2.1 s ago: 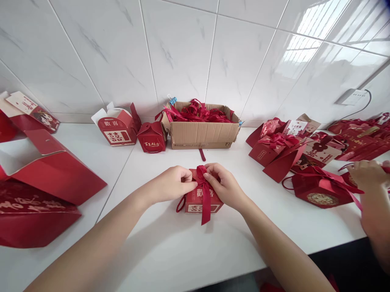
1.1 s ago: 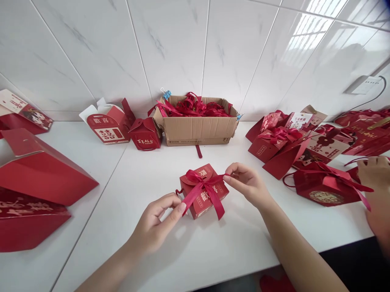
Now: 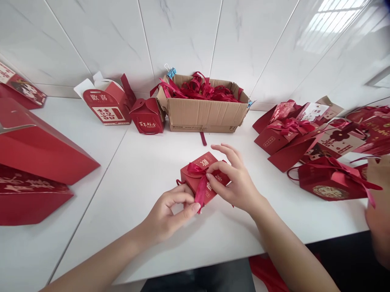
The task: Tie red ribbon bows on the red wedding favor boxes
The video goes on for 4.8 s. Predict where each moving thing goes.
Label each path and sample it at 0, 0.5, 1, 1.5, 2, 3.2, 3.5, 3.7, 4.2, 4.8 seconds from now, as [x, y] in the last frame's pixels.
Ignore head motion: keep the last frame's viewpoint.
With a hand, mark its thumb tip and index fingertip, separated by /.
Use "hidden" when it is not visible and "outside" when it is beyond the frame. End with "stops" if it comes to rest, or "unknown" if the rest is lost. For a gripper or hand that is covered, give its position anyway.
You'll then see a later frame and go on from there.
left hand: [199, 205]/[199, 217] [199, 204]/[197, 218] [195, 202]/[185, 216] [193, 204]/[182, 217] [191, 204]/[181, 217] [193, 162]/[186, 164] [201, 157]/[193, 168] [200, 163]/[194, 166] [197, 166]/[188, 177] [197, 166]/[189, 165]
right hand: [212, 176]/[209, 176] [211, 179]/[211, 178] [211, 180]/[212, 181] [211, 180]/[212, 181] [211, 179]/[212, 180] [229, 160]/[230, 165] [229, 158]/[223, 164] [225, 164]/[225, 164] [225, 166]/[229, 173] [235, 161]/[232, 149]

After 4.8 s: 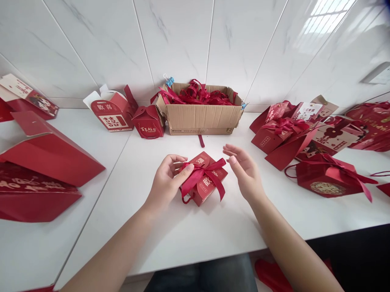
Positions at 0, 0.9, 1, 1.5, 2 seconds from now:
small red favor box with ribbon bow: [204, 178] [199, 180] [200, 180] [202, 180] [241, 149]
left hand: [192, 164]/[185, 165] [193, 163]/[189, 170] [193, 164]/[190, 167] [188, 165]/[178, 153] [179, 160]/[167, 151]
right hand: [227, 159]/[225, 148] [208, 187]/[199, 185] [219, 181]/[205, 173] [204, 194]/[228, 144] [240, 158]/[280, 132]

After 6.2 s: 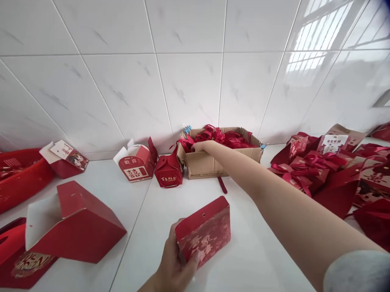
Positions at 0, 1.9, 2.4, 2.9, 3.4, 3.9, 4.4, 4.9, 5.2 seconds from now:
red floral favor box with calligraphy: [205, 233] [205, 231] [206, 232] [206, 231] [205, 229] [211, 226] [241, 269] outside outside
short red handle strap: [222, 185] [222, 185] [222, 185] [222, 185] [240, 197] [243, 203] stops
long red satin ribbon: hidden hidden [198, 145] [228, 169] [227, 176] stops
left hand: [197, 251]/[194, 222] [198, 251]/[196, 223] [200, 249]/[196, 229] [199, 247]/[194, 229] [199, 243]/[192, 223] [211, 254]/[199, 220] [218, 285]/[219, 260] [208, 282]/[215, 266] outside
right hand: [194, 154]/[196, 153] [191, 150]/[196, 151] [203, 151]/[201, 147] [239, 168]/[240, 162] [251, 209]/[250, 193] [256, 216]/[250, 200] [259, 251]/[247, 244] [262, 287]/[250, 253] [253, 290]/[254, 275]

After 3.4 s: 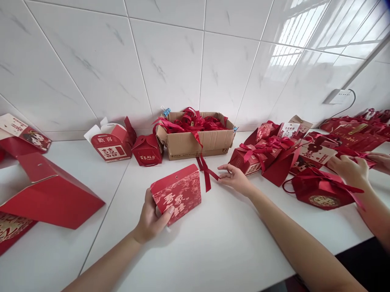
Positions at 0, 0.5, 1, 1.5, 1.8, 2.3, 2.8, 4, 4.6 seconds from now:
red floral favor box with calligraphy: [177, 195] [182, 191] [200, 212] [202, 262] [204, 266] [200, 250] [193, 234] [193, 232] [212, 239]
short red handle strap: [211, 173] [213, 177] [213, 176] [213, 176] [213, 176] [213, 176] [213, 176] [244, 186] [241, 195]
left hand: [171, 205]/[166, 189] [180, 211]/[172, 187] [184, 228]/[183, 206] [174, 223]/[181, 214] [172, 238]/[184, 228] [189, 206]/[186, 198] [182, 222]/[184, 222] [181, 218]/[184, 218] [187, 243]/[204, 217]
right hand: [219, 180]/[220, 169] [222, 185]/[218, 174] [215, 200]/[207, 198] [212, 220]/[208, 202] [207, 225]/[210, 217] [208, 212]/[215, 207] [230, 173]/[228, 174] [226, 190]/[229, 187] [218, 198]/[221, 195]

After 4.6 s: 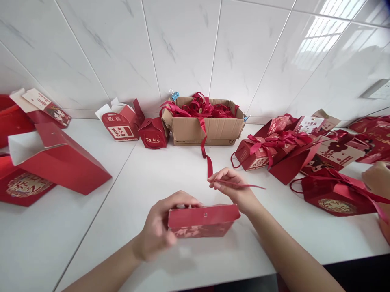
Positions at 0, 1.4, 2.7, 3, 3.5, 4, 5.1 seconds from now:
red floral favor box with calligraphy: [202, 222] [212, 230] stops
short red handle strap: [239, 185] [214, 193] [214, 189] [214, 159] [216, 160] [216, 163] [209, 170]
left hand: [174, 221]/[195, 200] [198, 181]/[202, 183] [198, 175]/[198, 178] [202, 160]/[199, 163] [202, 158]/[200, 161] [201, 158]/[199, 160] [202, 164]/[201, 166]
right hand: [215, 185]/[218, 183] [198, 185]/[199, 184] [199, 184]/[200, 179] [205, 157]/[204, 160] [208, 156]/[203, 157] [209, 165]/[204, 160] [203, 163]/[204, 163]

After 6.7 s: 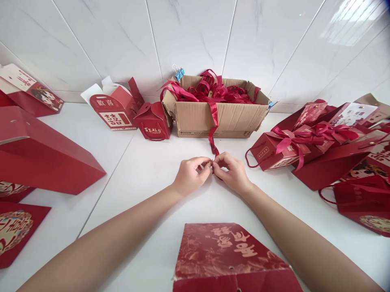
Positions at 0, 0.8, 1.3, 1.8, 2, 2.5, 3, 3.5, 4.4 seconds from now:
red floral favor box with calligraphy: [229, 260] [229, 260] [229, 260] [229, 260] [229, 260] [229, 260] [229, 260] [219, 230] [215, 217]
short red handle strap: [216, 169] [214, 167] [214, 168] [213, 168] [214, 167] [229, 165] hidden [291, 230] [213, 192]
left hand: [210, 165]/[214, 167] [207, 165]/[211, 166] [208, 165]/[212, 166] [208, 164]/[212, 162] [208, 163]/[211, 162] [207, 170]/[205, 176] [236, 242]/[229, 207] [203, 232]/[223, 226] [200, 207]/[194, 215]
right hand: [215, 165]/[215, 167] [213, 165]/[212, 168] [212, 165]/[212, 167] [213, 165]/[214, 162] [212, 166]/[216, 156] [225, 148]/[228, 148] unknown

